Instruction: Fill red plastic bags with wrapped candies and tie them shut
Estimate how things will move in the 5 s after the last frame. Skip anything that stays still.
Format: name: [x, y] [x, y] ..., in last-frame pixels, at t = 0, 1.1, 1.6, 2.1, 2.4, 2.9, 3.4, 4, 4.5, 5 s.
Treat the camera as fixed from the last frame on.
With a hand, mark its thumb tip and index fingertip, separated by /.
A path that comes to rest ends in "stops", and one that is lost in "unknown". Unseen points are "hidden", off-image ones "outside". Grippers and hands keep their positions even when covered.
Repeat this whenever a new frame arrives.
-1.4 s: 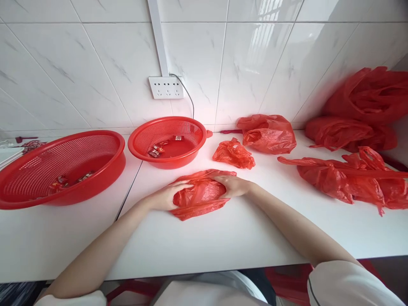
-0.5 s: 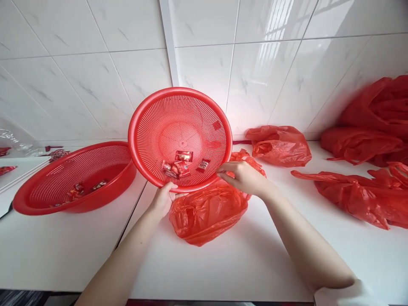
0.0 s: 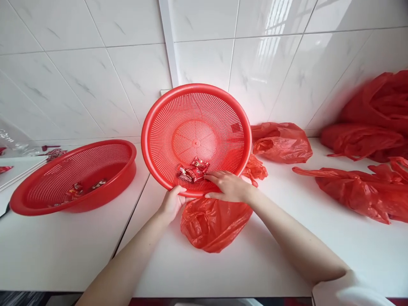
red plastic colander basket: [196, 140] [194, 134] [186, 135] [189, 134] [204, 134] [192, 135] [201, 136] [182, 132] [201, 134] [189, 138]
red and white wrapped candy: hidden hidden [210, 176] [235, 204] stops
red and white wrapped candy: hidden hidden hidden hidden hidden [205, 181] [213, 189] [224, 200] stops
dark red wrapped candy: hidden [200, 169] [194, 168] [197, 168] [199, 169] [202, 171] [208, 172] [198, 167] [201, 169] [205, 172]
left hand: [188, 189]/[195, 187] [191, 189]/[197, 181] [185, 185]/[191, 177] [187, 186]/[193, 178] [195, 192]/[200, 180] [190, 188]/[197, 183] [196, 192]/[202, 185] [186, 184]/[193, 179] [197, 192]/[203, 182] [191, 186]/[199, 180]
right hand: [208, 195]/[204, 177] [209, 197]/[199, 181] [212, 177]/[210, 174] [222, 173]/[222, 178] [201, 203]/[193, 174] [213, 179]/[210, 182] [207, 191]/[200, 177] [220, 178]/[212, 178] [207, 184]/[202, 171] [208, 191]/[196, 185]

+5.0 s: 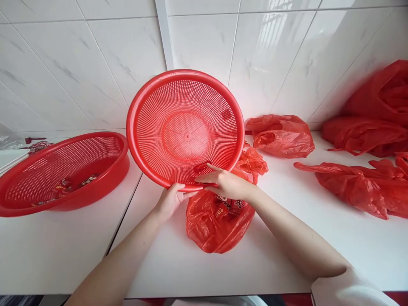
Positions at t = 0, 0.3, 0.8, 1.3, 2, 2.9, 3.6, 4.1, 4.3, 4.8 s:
red plastic colander basket: [186, 131] [177, 126] [196, 128] [172, 129] [173, 126] [227, 84] [207, 90] outside outside [36, 189]
red plastic colander basket: [64, 173] [64, 173] [64, 173] [64, 173] [64, 173] [62, 175] [163, 154] [172, 143] stops
dark red wrapped candy: [202, 168] [195, 162] [204, 168] [211, 163] hidden hidden hidden hidden hidden hidden
bunch of red wrapped candies: hidden hidden [75, 181] [75, 181] [75, 181] [75, 182] [160, 154] stops
left hand: [187, 183]/[195, 177] [182, 180]/[189, 178] [191, 186]/[198, 180] [178, 177]/[181, 176] [171, 175]/[177, 169] [80, 198]/[46, 202] [154, 169]/[140, 161] unknown
right hand: [206, 189]/[193, 182] [217, 176]/[209, 172] [207, 182]/[203, 165] [217, 167]/[212, 173] [226, 168]/[216, 153] [262, 135]/[275, 119] [255, 140]/[267, 124] [141, 226]/[143, 196] [105, 232]/[113, 202] [92, 205]/[99, 177]

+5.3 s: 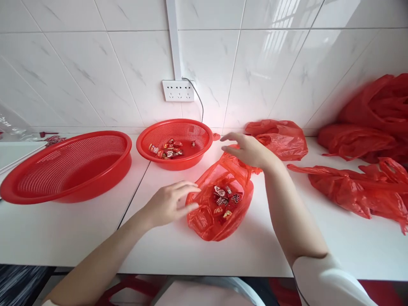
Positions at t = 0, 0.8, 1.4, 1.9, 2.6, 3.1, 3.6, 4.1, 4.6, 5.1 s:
red plastic bag: [220, 200] [221, 175] [214, 168] [214, 154] [204, 168] [203, 171] [211, 172] [213, 167] [220, 168] [224, 161]
left hand: [194, 204]/[200, 191] [183, 142]/[185, 147] [161, 122]/[166, 128] [185, 139]/[188, 117] [197, 138]/[212, 142] [204, 148]/[214, 160] [206, 149]/[217, 152] [195, 140]/[193, 142] [181, 137]/[180, 159] [176, 148]/[177, 161]
right hand: [224, 150]/[220, 142] [247, 137]/[246, 129] [254, 166]/[247, 154] [244, 132]/[241, 115] [231, 142]/[227, 141] [220, 144]/[211, 142] [215, 147]/[213, 144] [233, 130]/[230, 145] [259, 119]/[251, 143] [292, 115]/[286, 139]

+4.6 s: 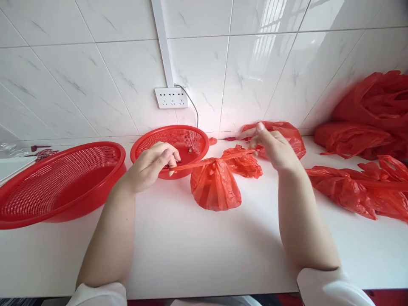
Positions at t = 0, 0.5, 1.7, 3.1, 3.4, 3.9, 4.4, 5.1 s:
red plastic bag: [215, 184] [219, 174] [323, 186] [337, 183] stops
red plastic bag: [243, 162] [243, 162] [243, 162] [211, 213] [202, 228] [200, 183] [248, 171] [233, 187]
left hand: [172, 149]/[174, 172] [169, 160]/[172, 173] [183, 166]/[176, 174] [211, 187]/[207, 181] [202, 194]/[205, 191] [179, 164]/[183, 154] [222, 182]/[231, 180] [226, 191]/[228, 196]
right hand: [253, 126]/[248, 149] [288, 119]/[283, 143] [334, 172]/[335, 170] [219, 191]/[218, 191] [222, 215]/[204, 199] [242, 167]/[242, 167] [254, 140]/[257, 147] [245, 153]/[243, 160]

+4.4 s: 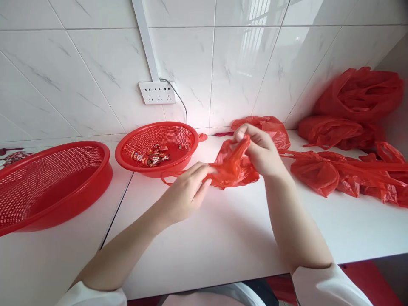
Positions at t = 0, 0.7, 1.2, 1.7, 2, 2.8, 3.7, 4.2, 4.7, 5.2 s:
red plastic colander basket: [157, 149] [157, 149] [157, 149] [157, 149] [157, 149] [157, 149] [161, 142] [187, 140] [169, 138] [157, 132]
red plastic bag: [233, 167] [220, 183] [202, 181] [198, 187] [200, 186] [199, 189] [208, 192] stops
bunch of red wrapped candies: [152, 156] [152, 156] [152, 156] [152, 156] [152, 156] [152, 156] [153, 153] [180, 171] [175, 169] [171, 165]
left hand: [208, 178]/[218, 176] [214, 187]/[216, 192] [200, 191]/[198, 192] [185, 184]/[181, 191] [188, 192]/[188, 192] [180, 165]/[186, 179] [163, 180]/[162, 179] [177, 187]/[181, 183] [170, 183]/[172, 181] [167, 180]/[167, 177]
right hand: [238, 136]/[241, 143] [228, 149]/[228, 156] [270, 157]/[259, 163] [214, 181]/[212, 178] [210, 180]/[200, 184] [214, 190]/[205, 176] [210, 172]/[203, 173] [195, 180]/[192, 165] [204, 175]/[195, 171] [208, 177]/[207, 173]

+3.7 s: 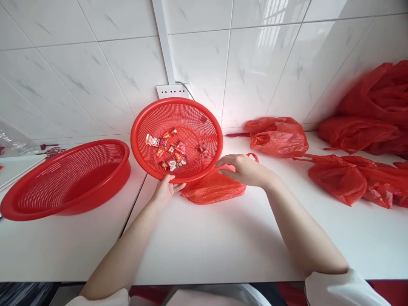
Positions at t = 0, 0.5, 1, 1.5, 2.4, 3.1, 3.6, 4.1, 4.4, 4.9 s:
red plastic colander basket: [177, 140] [201, 138] [184, 136] [173, 131] [179, 128] [191, 131] [200, 133] [176, 126] [182, 127] [186, 128]
bunch of red wrapped candies: [169, 150] [193, 168] [188, 165] [184, 161] [188, 163] [195, 166] [196, 167] [191, 162] [195, 163] [197, 164]
left hand: [177, 176]/[176, 175] [190, 183]/[194, 180] [184, 179]/[185, 178] [181, 176]/[180, 173] [186, 178]/[186, 174] [190, 182]/[192, 178] [192, 184]/[195, 179] [185, 177]/[184, 171] [187, 179]/[186, 172] [188, 180]/[188, 178]
right hand: [223, 170]/[216, 171] [207, 178]/[204, 163] [217, 173]/[207, 169] [221, 175]/[219, 171] [221, 175]/[219, 178] [201, 188]/[193, 180] [206, 170]/[202, 168] [224, 171]/[224, 171] [215, 168]/[211, 164] [219, 159]/[212, 160]

